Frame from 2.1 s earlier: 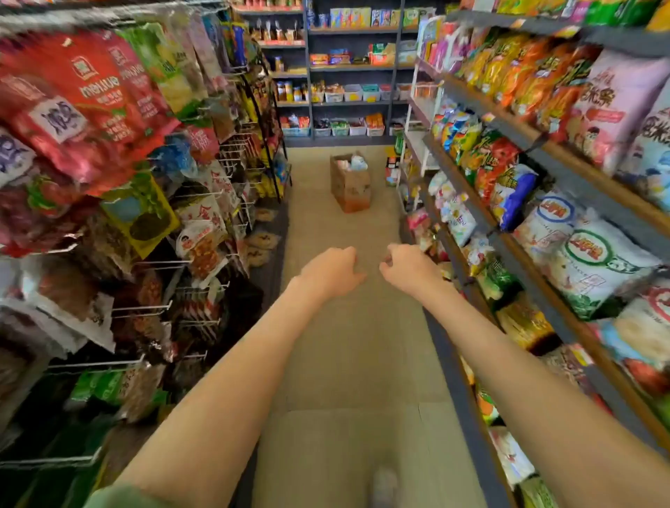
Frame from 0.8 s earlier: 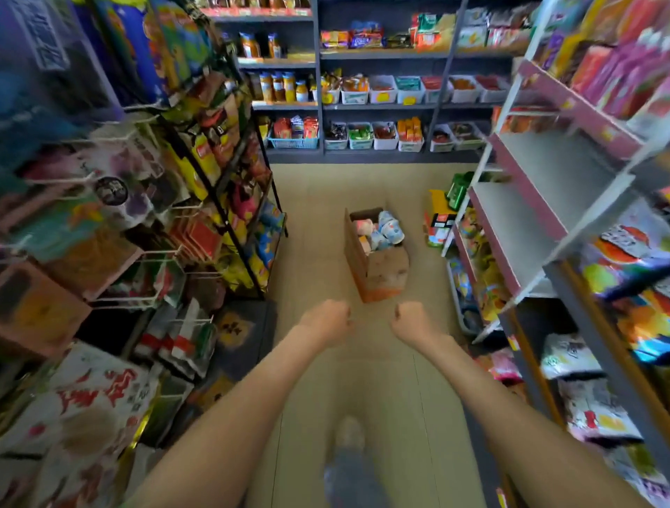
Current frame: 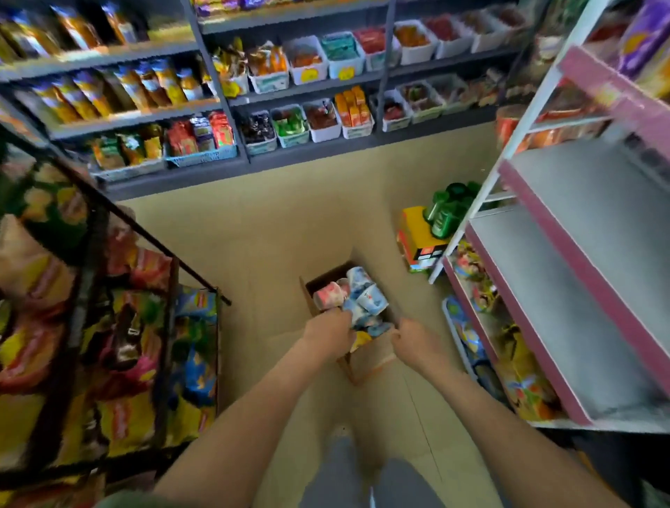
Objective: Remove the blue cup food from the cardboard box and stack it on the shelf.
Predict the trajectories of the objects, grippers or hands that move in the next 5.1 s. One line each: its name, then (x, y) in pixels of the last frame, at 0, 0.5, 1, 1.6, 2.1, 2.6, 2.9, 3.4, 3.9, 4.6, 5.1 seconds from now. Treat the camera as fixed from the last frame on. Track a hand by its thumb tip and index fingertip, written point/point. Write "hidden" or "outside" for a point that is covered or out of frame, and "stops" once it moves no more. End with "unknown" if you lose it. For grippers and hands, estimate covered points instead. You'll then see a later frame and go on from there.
blue and white food cup: (372, 301) (372, 301) (372, 301) (375, 298) (391, 289) (420, 236) (464, 223) (535, 215) (599, 176) (616, 146) (611, 149)
left hand: (353, 327)/(346, 320) (349, 280)/(342, 271) (344, 288)/(341, 283) (362, 296)/(364, 286) (388, 289)/(387, 272) (422, 237)/(422, 223) (461, 224)/(471, 207) (524, 208)/(536, 193) (593, 167)/(599, 160) (606, 137)/(607, 126) (518, 164)/(532, 155)
right hand: (400, 334)/(397, 324) (385, 286)/(387, 282) (357, 292)/(368, 279) (376, 294)/(386, 288) (395, 288)/(393, 283) (420, 223)/(430, 229) (440, 225)/(493, 213) (513, 213)/(558, 210) (575, 176)/(636, 167) (590, 150)/(626, 148) (529, 156)/(551, 141)

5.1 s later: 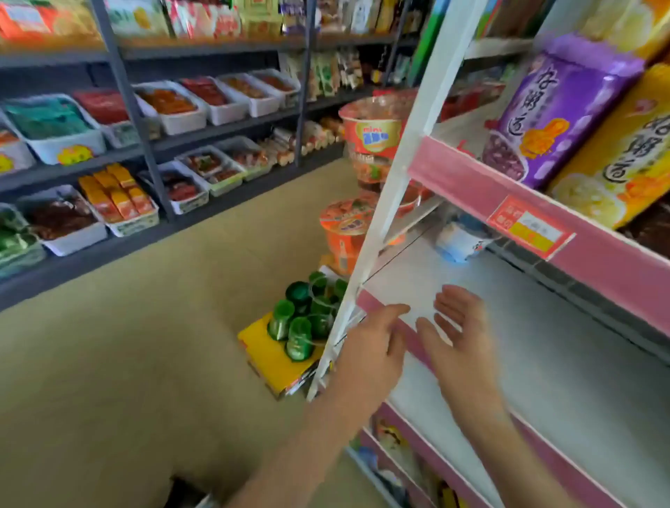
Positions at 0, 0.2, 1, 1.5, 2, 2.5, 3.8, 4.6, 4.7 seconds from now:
blue and white food cup: (463, 237) (463, 237) (463, 237) (463, 237) (463, 237) (463, 237) (476, 246) (504, 292) (504, 292)
blue and white food cup: outside outside outside outside (417, 417) (501, 315) (496, 294) (508, 313) (513, 305)
left hand: (401, 329)/(413, 305) (292, 430)/(307, 405) outside/(181, 505) outside (409, 449)/(394, 418) (499, 340)/(507, 357) (462, 219)/(462, 207) (518, 316)/(507, 296) (519, 301)/(514, 285)
right hand: (415, 317)/(438, 286) (286, 432)/(286, 399) outside outside (457, 473)/(461, 433) (545, 331)/(551, 308) (494, 242)/(501, 246) (546, 351)/(511, 313) (523, 340)/(515, 301)

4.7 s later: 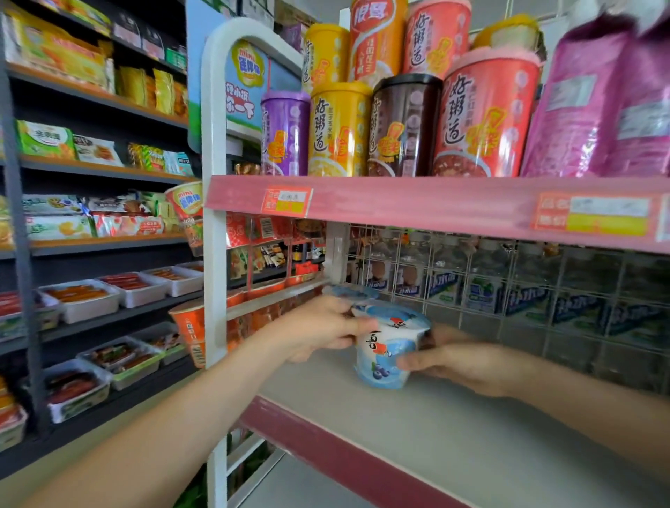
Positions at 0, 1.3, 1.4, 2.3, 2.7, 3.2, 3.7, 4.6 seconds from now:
blue and white food cup: (386, 345) (353, 270) (352, 271) stops
left hand: (375, 324)/(374, 320) (339, 293)/(334, 281) (334, 288)/(331, 284) outside unknown
right hand: (393, 366)/(378, 333) (344, 298)/(350, 286) (342, 300)/(348, 289) outside unknown

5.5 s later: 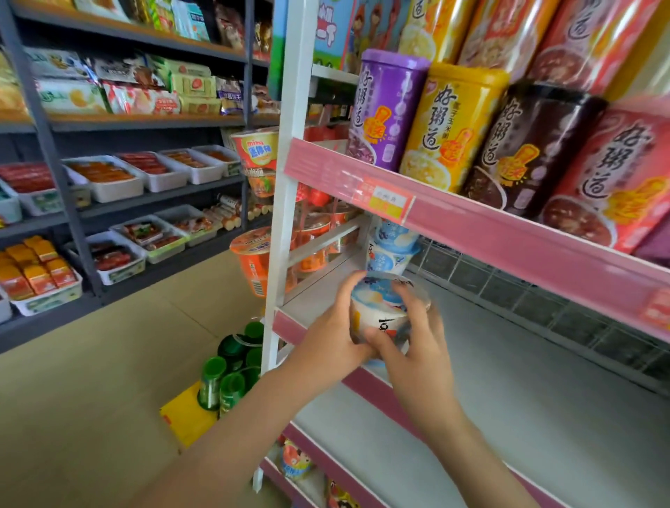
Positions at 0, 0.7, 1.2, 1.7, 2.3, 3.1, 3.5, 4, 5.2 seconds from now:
blue and white food cup: (383, 314) (407, 305) (438, 289) (432, 279) (435, 286) stops
blue and white food cup: outside outside outside outside outside outside outside outside (471, 311)
left hand: (386, 344)/(369, 268) (387, 314)/(398, 309) (401, 294)/(417, 290) (405, 289)/(426, 251) outside outside outside outside (457, 290)/(453, 251)
right hand: (366, 329)/(390, 278) (415, 327)/(413, 303) (451, 320)/(444, 307) (436, 302)/(441, 281) outside outside outside outside (435, 311)/(487, 280)

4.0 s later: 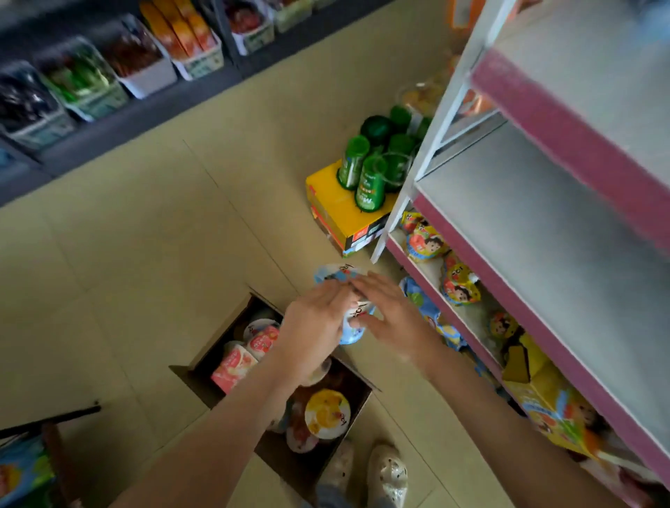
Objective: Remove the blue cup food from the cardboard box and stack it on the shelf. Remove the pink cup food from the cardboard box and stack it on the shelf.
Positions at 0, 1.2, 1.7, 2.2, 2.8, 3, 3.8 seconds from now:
blue and white food cup: (345, 302) outside outside outside outside hidden hidden
left hand: (340, 302)/(353, 301) outside outside outside (562, 166)/(577, 126) (335, 282)/(341, 269) (304, 425)/(299, 399)
right hand: (349, 319)/(349, 279) outside outside outside (589, 187)/(627, 126) (371, 311)/(379, 277) (338, 441)/(346, 390)

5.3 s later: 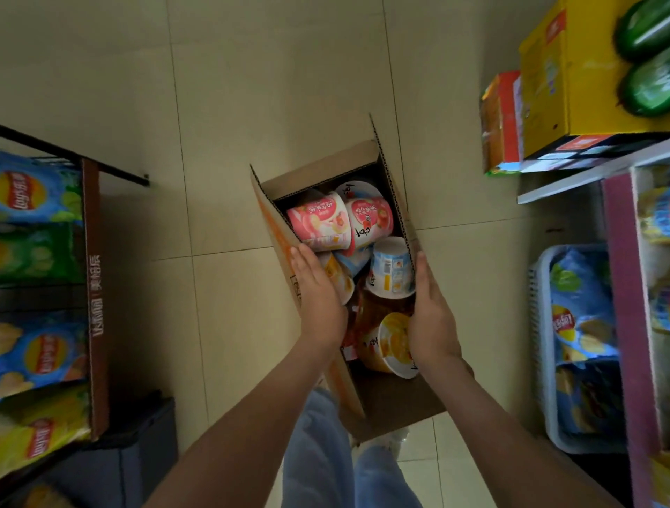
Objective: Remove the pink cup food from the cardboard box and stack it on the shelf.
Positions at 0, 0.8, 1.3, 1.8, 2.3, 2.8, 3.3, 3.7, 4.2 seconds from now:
open cardboard box: (351, 288) (359, 205) (355, 204) (355, 204) (355, 204) (355, 204) (355, 204) hidden hidden
pink and white food cup: (368, 220) (368, 220) (368, 220) (368, 220) (378, 146) (398, 116) outside hidden hidden
left hand: (327, 289)/(286, 251) (331, 195)/(305, 133) (340, 250)/(351, 195) (389, 204)/(403, 139) (368, 169)/(386, 106) (389, 150)/(423, 73) outside unknown
right hand: (419, 309)/(426, 255) (419, 223)/(438, 168) (423, 298)/(449, 231) (446, 229)/(486, 149) (386, 177)/(414, 113) (375, 145)/(411, 77) outside unknown

